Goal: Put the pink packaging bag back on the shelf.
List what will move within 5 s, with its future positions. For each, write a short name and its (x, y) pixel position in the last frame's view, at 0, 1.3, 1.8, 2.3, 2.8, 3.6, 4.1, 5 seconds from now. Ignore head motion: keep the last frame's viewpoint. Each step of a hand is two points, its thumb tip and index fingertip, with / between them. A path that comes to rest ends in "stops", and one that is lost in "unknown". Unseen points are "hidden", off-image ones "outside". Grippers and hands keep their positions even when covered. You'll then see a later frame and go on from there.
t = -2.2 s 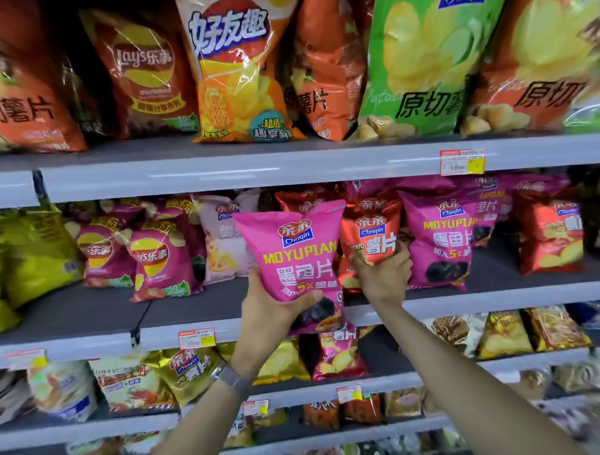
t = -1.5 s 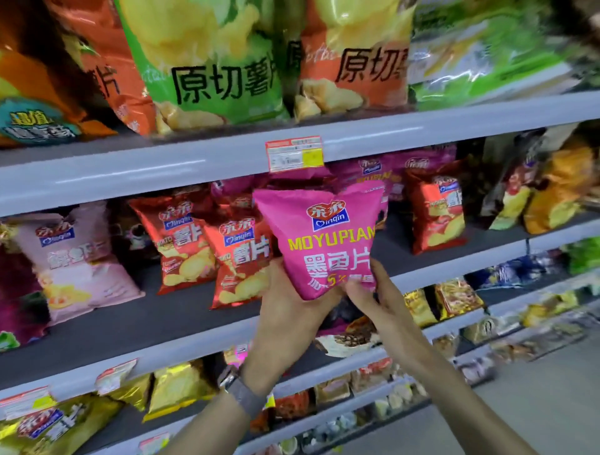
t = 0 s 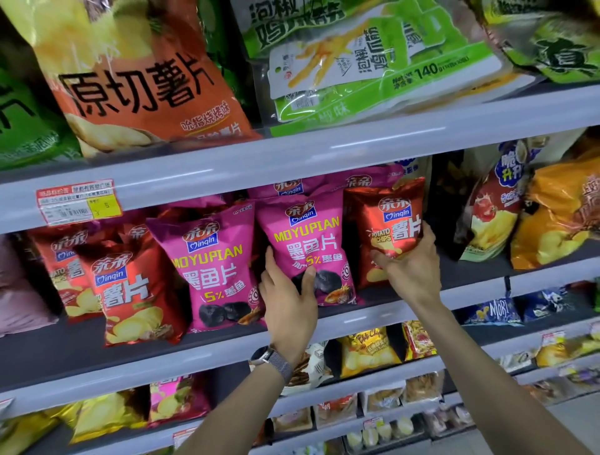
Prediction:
red Qinqin potato chip bag: (391, 228) (291, 297) (303, 292) (208, 283) (215, 268) (216, 277) stops
pink Moyupian snack bag: (214, 267) (214, 268) (195, 269) (50, 329) (26, 366) (297, 276) (414, 224) (390, 228)
left hand: (311, 264)/(269, 246) (225, 289)/(200, 262) (203, 284)/(164, 262) (22, 340)/(25, 315) outside (300, 287)/(270, 266) (424, 264)/(393, 225) (396, 285)/(366, 255)
right hand: (371, 252)/(418, 225) (273, 333)/(323, 282) (279, 330)/(335, 282) (181, 324)/(246, 267) (189, 301)/(250, 266) (290, 324)/(319, 273) (432, 251)/(450, 214) (411, 254)/(413, 233)

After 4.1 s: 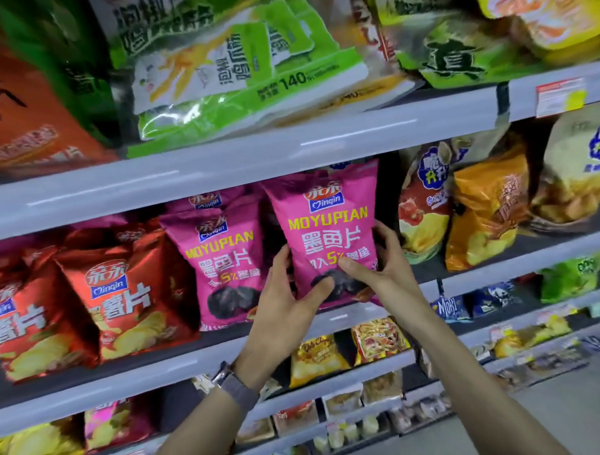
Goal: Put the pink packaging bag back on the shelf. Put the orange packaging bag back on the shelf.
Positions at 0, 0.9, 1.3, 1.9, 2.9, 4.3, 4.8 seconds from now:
pink Moyupian snack bag: (330, 235) (317, 237) stops
yellow-orange Oishi spicy chip bag: (487, 211) (487, 211) (487, 211) (487, 211) (487, 211) (502, 201) (464, 233)
cream potato wedge snack bag: (570, 174) (570, 174) (570, 174) (570, 174) (570, 174) (538, 181) (464, 194)
left hand: (332, 278)/(301, 239) (316, 298)/(289, 266) (316, 314)/(301, 279) (394, 363)/(385, 331) (509, 273)/(479, 260) (518, 230)/(510, 220) (490, 267)/(477, 257)
right hand: (343, 263)/(365, 223) (334, 263)/(343, 240) (356, 287)/(365, 267) (435, 374)/(435, 358) (556, 278)/(544, 268) (586, 205)/(577, 182) (519, 220)/(515, 197)

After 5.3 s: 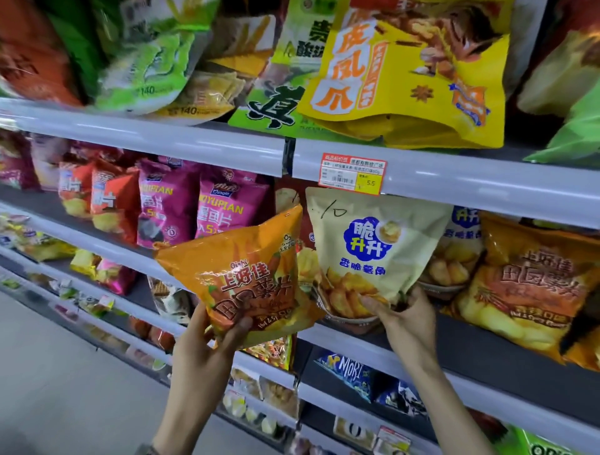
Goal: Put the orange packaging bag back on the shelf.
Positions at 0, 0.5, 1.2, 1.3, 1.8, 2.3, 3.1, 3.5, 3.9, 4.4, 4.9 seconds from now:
yellow-orange Oishi spicy chip bag: (248, 280) (354, 312) (525, 307) (527, 316) (511, 319) stops
cream potato wedge snack bag: (367, 255) (347, 268) stops
left hand: (247, 321)/(236, 297) (332, 347)/(329, 320) (509, 337)/(486, 312) (507, 346)/(485, 317) (467, 390)/(462, 346) outside outside outside outside outside outside
right hand: (359, 301)/(384, 282) (441, 323)/(434, 313) (583, 354)/(564, 339) (577, 361)/(548, 354) (555, 441)/(573, 420) outside outside outside outside outside outside

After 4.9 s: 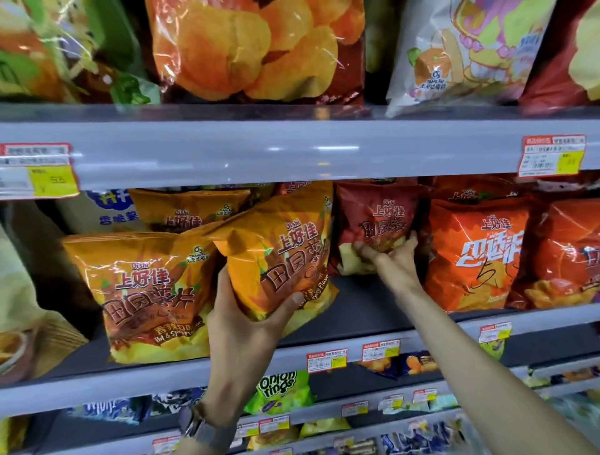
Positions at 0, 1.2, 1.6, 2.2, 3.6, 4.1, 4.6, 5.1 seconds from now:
yellow-orange Oishi spicy chip bag: (281, 258) (375, 242) (389, 230) (384, 229) (416, 218) stops
dark red Oishi chip bag: (377, 225) (293, 242) stops
bright orange Oishi bag with handwritten 5: (478, 253) (478, 253) (478, 253) (478, 253) (478, 253) (478, 253) (472, 256) (431, 257)
red-orange Oishi tomato chip bag: (567, 253) (567, 253) (567, 253) (567, 253) (567, 253) (567, 253) (570, 252) (524, 257)
left hand: (302, 299)/(249, 256) (377, 269)/(325, 224) (389, 250)/(359, 230) (377, 261)/(351, 228) (404, 338)/(389, 305) (487, 345)/(463, 314) (510, 290)/(462, 256) (457, 291)/(420, 261)
right hand: (351, 243)/(404, 225) (393, 286)/(403, 270) (383, 292)/(386, 275) (381, 286)/(381, 272) (462, 338)/(452, 323) outside (596, 298)/(585, 260) (544, 298)/(550, 260)

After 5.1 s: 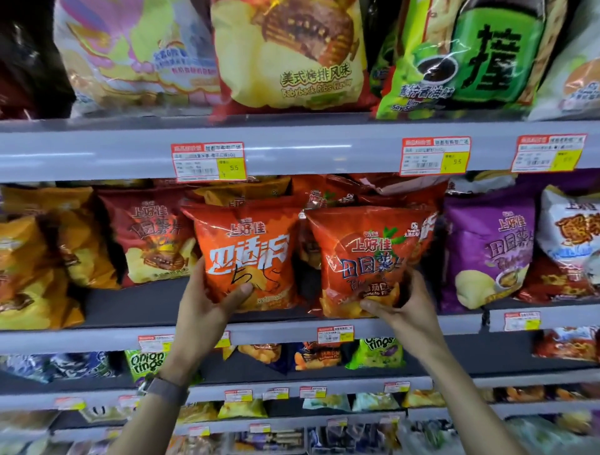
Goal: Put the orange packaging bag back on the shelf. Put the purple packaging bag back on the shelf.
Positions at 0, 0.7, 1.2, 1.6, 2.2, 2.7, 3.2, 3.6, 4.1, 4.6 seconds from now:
bright orange Oishi bag with handwritten 5: (247, 255) (217, 291) (368, 286) (420, 250) (417, 257) stops
red-orange Oishi tomato chip bag: (366, 261) (315, 252) (302, 254) stops
left hand: (250, 288)/(228, 258) (213, 334)/(199, 297) (356, 327)/(332, 274) (420, 286)/(379, 247) (414, 293)/(376, 259) (404, 309)/(377, 276) (431, 345)/(412, 308) (519, 334)/(493, 301) (520, 277)/(477, 259) (543, 260)/(484, 248)
right hand: (360, 303)/(391, 265) (313, 296)/(344, 263) (419, 307)/(401, 301) (444, 308)/(455, 266) (433, 318)/(442, 272) (433, 317)/(436, 286) (473, 348)/(466, 322) (574, 341)/(558, 318) outside (594, 240)/outside

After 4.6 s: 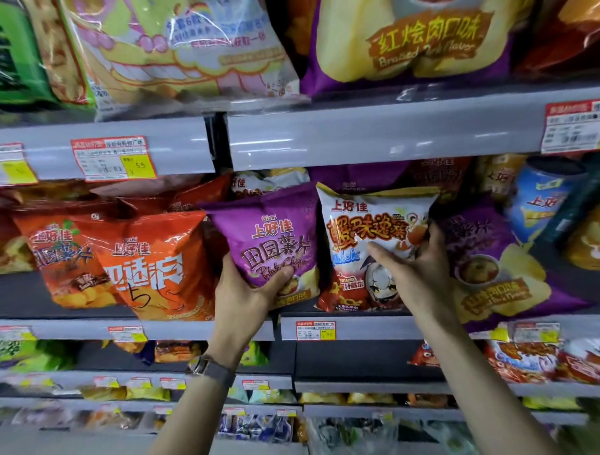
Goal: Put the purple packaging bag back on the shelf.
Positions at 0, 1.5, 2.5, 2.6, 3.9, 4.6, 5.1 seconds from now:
purple Oishi potato chip bag: (272, 246) (157, 345) (326, 284) (347, 269) (367, 243) (363, 248) (362, 250)
white Oishi crab snack bag: (373, 246) (274, 243) (254, 250) stops
left hand: (294, 269)/(255, 253) (133, 394)/(110, 349) (298, 319)/(272, 282) (327, 299)/(298, 264) (359, 282)/(336, 248) (351, 284)/(327, 249) (340, 316)/(329, 287)
right hand: (370, 246)/(406, 217) (256, 250)/(309, 218) (379, 286)/(360, 270) (389, 279)/(382, 262) (376, 283)/(407, 242) (364, 289)/(400, 247) (372, 297)/(391, 260)

